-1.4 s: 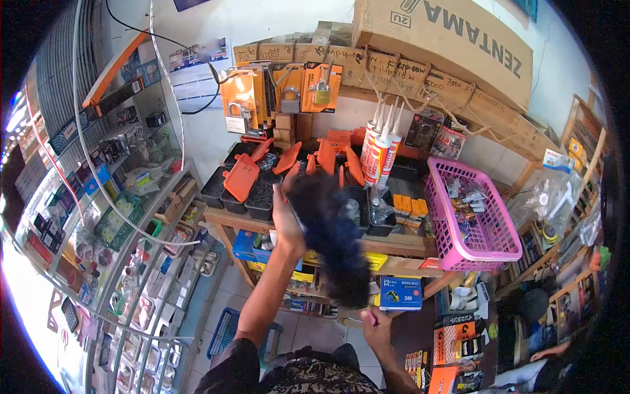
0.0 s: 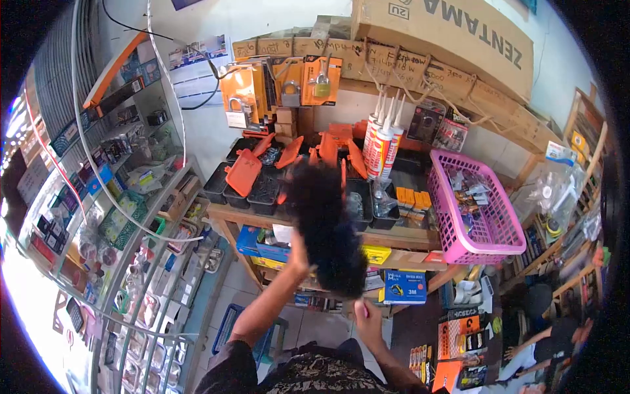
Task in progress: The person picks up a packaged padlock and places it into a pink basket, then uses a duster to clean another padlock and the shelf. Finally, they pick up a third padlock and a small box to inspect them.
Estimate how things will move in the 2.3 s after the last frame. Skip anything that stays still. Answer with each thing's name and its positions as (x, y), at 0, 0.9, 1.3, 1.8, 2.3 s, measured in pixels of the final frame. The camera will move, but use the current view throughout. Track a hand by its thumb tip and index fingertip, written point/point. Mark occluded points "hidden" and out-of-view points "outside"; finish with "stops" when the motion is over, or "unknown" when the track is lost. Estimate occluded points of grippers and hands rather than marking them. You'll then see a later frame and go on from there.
black feather duster: (328, 233) (500, 303) (467, 321) stops
packaged padlock with white card back: (285, 234) (290, 219) (284, 226) (268, 235) (299, 239)
left hand: (288, 210)/(314, 205) (256, 197)/(294, 186) (252, 203)/(288, 193) (237, 214)/(271, 204) (272, 215)/(300, 208)
right hand: (357, 303)/(357, 311) (448, 321)/(445, 319) (437, 323)/(442, 325) (429, 328)/(440, 328) (391, 288)/(398, 280)

